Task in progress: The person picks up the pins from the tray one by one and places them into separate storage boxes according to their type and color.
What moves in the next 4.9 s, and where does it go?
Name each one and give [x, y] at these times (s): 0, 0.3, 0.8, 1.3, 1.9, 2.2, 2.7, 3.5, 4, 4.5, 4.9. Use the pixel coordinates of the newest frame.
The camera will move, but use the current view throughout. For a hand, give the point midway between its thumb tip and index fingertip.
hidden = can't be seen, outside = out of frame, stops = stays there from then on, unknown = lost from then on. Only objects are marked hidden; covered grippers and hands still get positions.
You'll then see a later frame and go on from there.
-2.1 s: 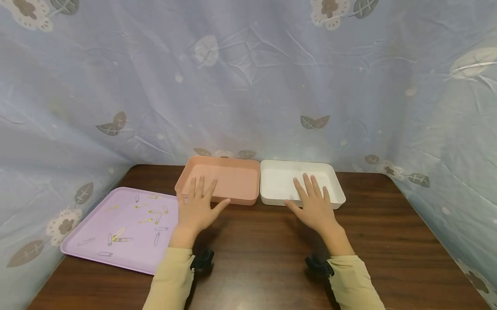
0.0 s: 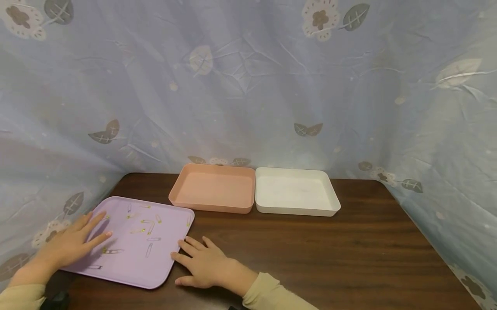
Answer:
purple plastic tray: [128, 240] [134, 242] [147, 245] [167, 248] [203, 249] [218, 248] [240, 249] [263, 248] stops
left hand: [108, 221] [108, 225] [111, 231] [130, 238] [161, 248] [174, 250] [195, 255] [213, 257] [211, 246] [205, 206] [200, 183]

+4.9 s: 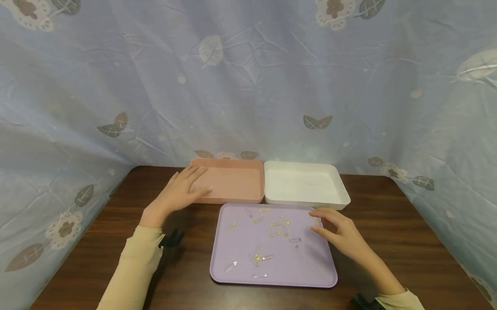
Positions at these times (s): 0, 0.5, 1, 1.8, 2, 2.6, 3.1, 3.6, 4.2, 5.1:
silver safety pin: [295, 240] [295, 240] [295, 240] [295, 240] [295, 240] [296, 240] [295, 240] [296, 235] [287, 217] [255, 192]
left hand: [208, 178] [207, 167] [206, 173] [206, 176] unknown
right hand: [311, 220] [312, 212] [305, 225] [299, 237] [298, 239] [300, 241] [300, 241] [301, 236] [291, 217] [260, 192]

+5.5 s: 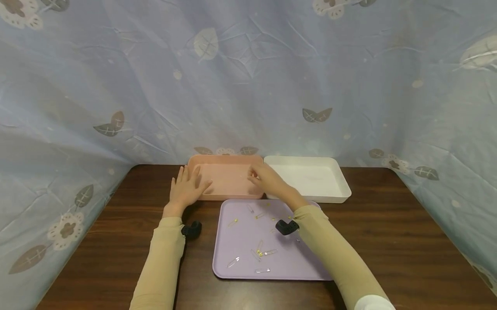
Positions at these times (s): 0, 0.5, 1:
silver safety pin: [245, 177] [242, 168] [246, 163]
right hand: [249, 178] [245, 167] [249, 163]

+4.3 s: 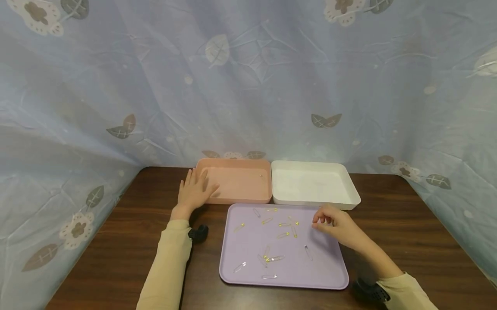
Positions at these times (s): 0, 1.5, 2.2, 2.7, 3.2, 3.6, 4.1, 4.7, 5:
silver safety pin: [309, 252] [303, 252] [303, 253] [302, 251] [301, 245] [297, 233] [283, 217] [263, 200] [256, 192]
right hand: [312, 224] [309, 251] [309, 251] [308, 250] [308, 244] [302, 234] [288, 218] [270, 202] [261, 194]

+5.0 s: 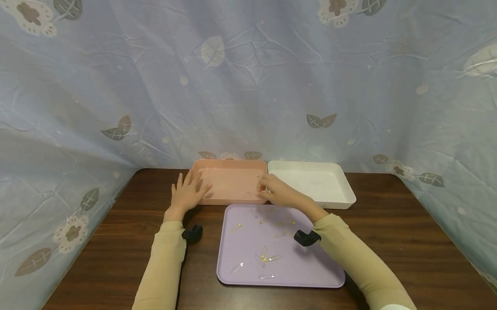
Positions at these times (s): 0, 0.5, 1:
silver safety pin: [252, 193] [244, 179] [242, 170]
right hand: [258, 194] [250, 180] [247, 170]

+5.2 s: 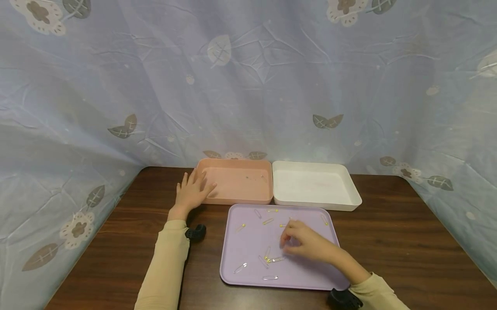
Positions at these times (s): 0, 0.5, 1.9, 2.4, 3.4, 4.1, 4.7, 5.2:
silver safety pin: [280, 259] [278, 259] [277, 241] [269, 227] [246, 198] [237, 181] [239, 170] [238, 164]
right hand: [282, 248] [281, 257] [284, 241] [273, 227] [251, 197] [243, 180] [244, 169] [241, 166]

